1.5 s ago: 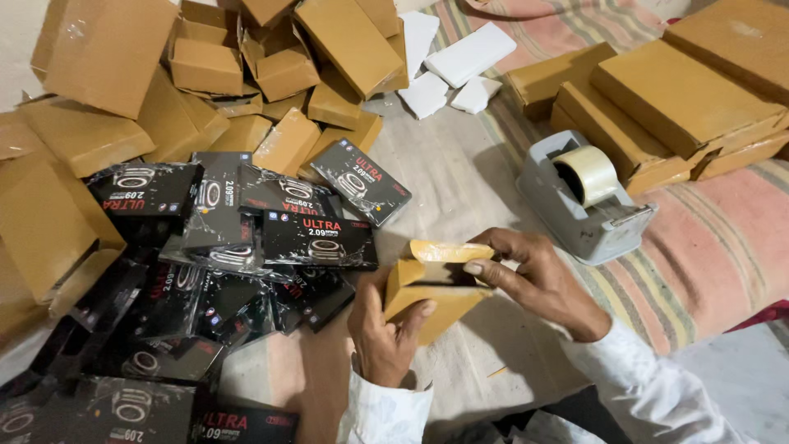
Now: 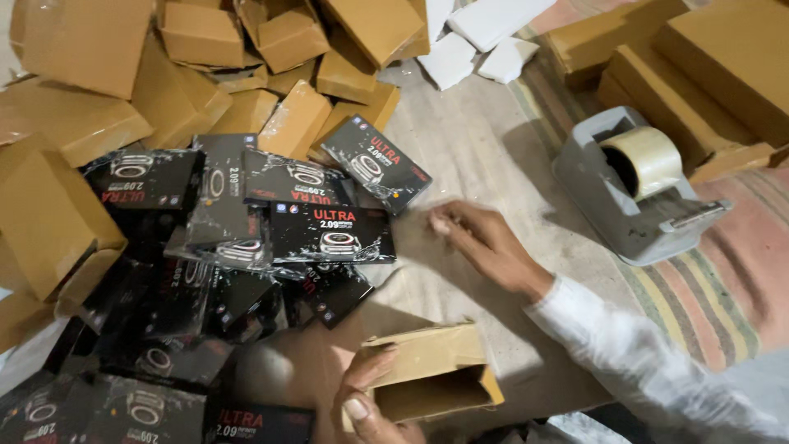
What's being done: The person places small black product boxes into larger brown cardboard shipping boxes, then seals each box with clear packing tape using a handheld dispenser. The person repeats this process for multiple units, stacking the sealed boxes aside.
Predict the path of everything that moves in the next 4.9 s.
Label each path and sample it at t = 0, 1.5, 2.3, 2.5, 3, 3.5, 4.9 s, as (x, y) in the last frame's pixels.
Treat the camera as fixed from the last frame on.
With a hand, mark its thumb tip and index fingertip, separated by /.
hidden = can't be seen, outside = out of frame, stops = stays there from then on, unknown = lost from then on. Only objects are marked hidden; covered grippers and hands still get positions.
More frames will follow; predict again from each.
small brown cardboard box: (432, 376) (420, 328) (506, 331) (508, 338) (507, 339) (503, 348) (500, 290)
black ULTRA smartwatch box: (375, 164) (411, 284) (471, 270) (476, 282) hidden hidden hidden
left hand: (338, 402)/(383, 359) (345, 305)/(384, 267) (460, 306)/(446, 252) (453, 317)/(453, 268) (462, 328)/(471, 311) (471, 323)/(468, 298) (657, 262)/(577, 209)
right hand: (442, 227)/(431, 222) (474, 358)/(498, 261) (551, 277)/(551, 231) (567, 298)/(534, 258) (552, 316)/(526, 294) (529, 311)/(514, 293) (684, 210)/(706, 209)

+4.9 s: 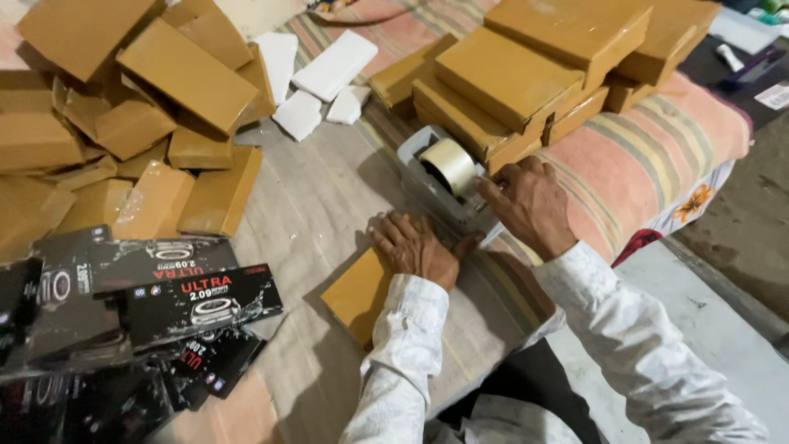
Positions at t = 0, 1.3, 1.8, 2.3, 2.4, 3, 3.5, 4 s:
small brown cardboard box: (370, 291) (389, 272) (358, 283) (345, 289) (347, 288) (347, 278) (340, 285) (322, 317)
strip of clear tape: hidden (497, 209) (481, 244) (402, 268) (405, 268) (401, 263) hidden hidden
left hand: (477, 230)/(416, 203) (478, 242)/(426, 211) (434, 286)/(404, 224) (415, 312)/(346, 259) (412, 312)/(346, 259) (389, 312)/(357, 229) (377, 301)/(255, 260) (336, 303)/(254, 241)
right hand: (481, 184)/(499, 179) (501, 213)/(506, 222) (492, 247)/(497, 255) (405, 274)/(418, 268) (402, 274)/(420, 263) (403, 273)/(438, 232) (372, 266)/(362, 219) (334, 274)/(321, 212)

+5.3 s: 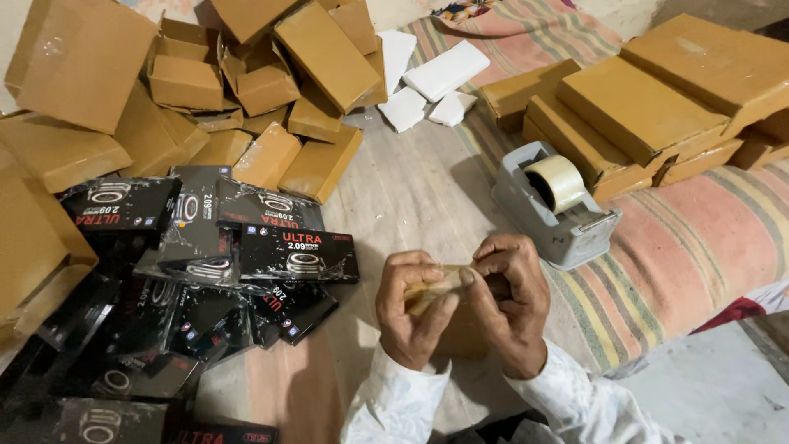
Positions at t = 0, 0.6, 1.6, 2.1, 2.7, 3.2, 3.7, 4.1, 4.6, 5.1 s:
small brown cardboard box: (449, 311) (449, 326) (424, 286) (422, 277) (424, 264) (427, 247) (432, 263) (436, 269) (487, 82) (556, 55)
left hand: (454, 291)/(434, 270) (407, 294)/(407, 267) (376, 269)/(366, 250) (405, 256)/(391, 249) (412, 291)/(392, 260) (427, 239)/(391, 224) (415, 235)/(392, 241) (386, 245)/(376, 235) (399, 278)/(395, 274) (399, 276)/(394, 270)
right hand: (468, 271)/(477, 271) (490, 292)/(476, 257) (449, 235)/(456, 238) (432, 259)/(435, 242) (470, 278)/(475, 241) (432, 239)/(460, 216) (452, 234)/(460, 227) (457, 249)/(472, 238) (502, 108)/(493, 115) (427, 230)/(424, 220)

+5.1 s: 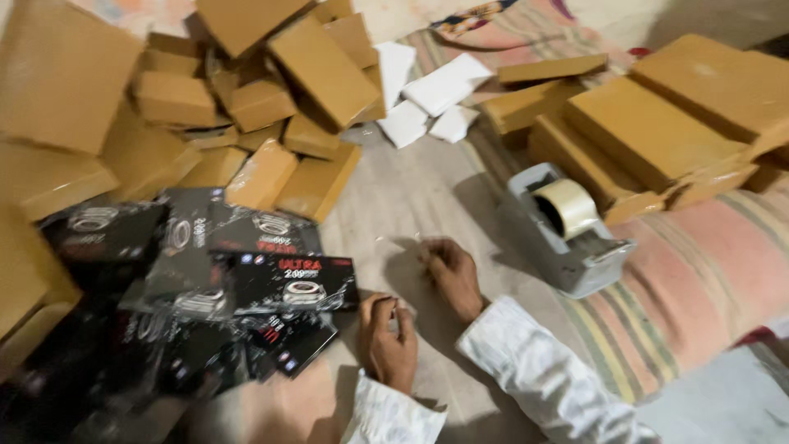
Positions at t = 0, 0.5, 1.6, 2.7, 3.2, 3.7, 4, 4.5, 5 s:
small brown cardboard box: (319, 183) (319, 183) (419, 239) (450, 370) (458, 394) (454, 374) outside outside (485, 354)
black ULTRA smartwatch box: (296, 284) (296, 284) (296, 284) (296, 284) (296, 284) (296, 284) (296, 284) (290, 288) (684, 193)
left hand: (400, 304)/(394, 297) (335, 284)/(332, 281) (418, 297)/(374, 246) (469, 386)/(440, 366) (436, 393)/(376, 345) (404, 380)/(382, 352) outside/(439, 435) outside (405, 338)/(450, 321)
right hand: (428, 253)/(424, 242) (418, 278)/(410, 271) (470, 241)/(482, 226) (456, 423)/(459, 329) (470, 352)/(455, 326) (463, 316)/(456, 320) (434, 319)/(438, 337) (325, 300)/(312, 259) (602, 271)/(602, 233)

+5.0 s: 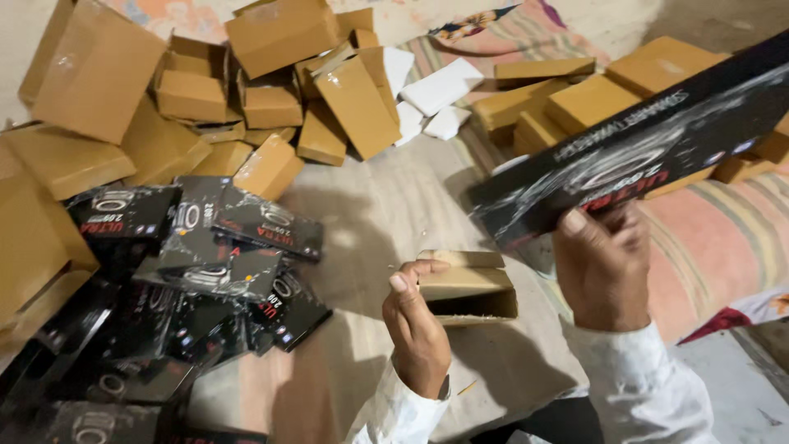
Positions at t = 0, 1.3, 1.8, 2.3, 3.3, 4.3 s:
small brown cardboard box: (466, 294) (455, 280) (466, 291) (464, 287) (476, 279) (482, 275)
black ULTRA smartwatch box: (629, 146) (466, 275) hidden hidden hidden hidden
left hand: (398, 284)/(441, 277) (385, 283)/(424, 239) (425, 261)/(440, 238) (421, 266)/(438, 255) (548, 304)/(547, 241) (555, 303)/(544, 248)
right hand: (567, 220)/(568, 188) (474, 295)/(475, 266) (521, 263)/(488, 245) (496, 281)/(482, 255) (597, 216)/(608, 223) (628, 234)/(629, 260)

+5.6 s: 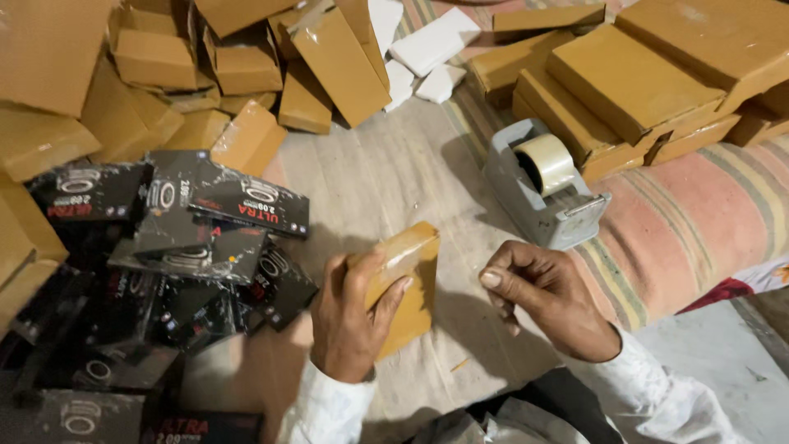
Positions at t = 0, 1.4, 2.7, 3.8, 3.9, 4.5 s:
small brown cardboard box: (397, 290) (437, 271) (467, 388) (402, 249) (407, 251) (412, 247)
strip of clear tape: (482, 281) (467, 289) (432, 322) hidden hidden hidden
left hand: (406, 282)/(374, 250) (431, 278)/(425, 268) (446, 342)/(446, 325) (356, 241)/(345, 241) (371, 236)/(349, 227) (397, 222)/(380, 226)
right hand: (489, 275)/(492, 291) (497, 302)/(499, 267) (447, 317)/(453, 320) (401, 246)/(441, 201) (401, 238)/(437, 206) (399, 225)/(420, 212)

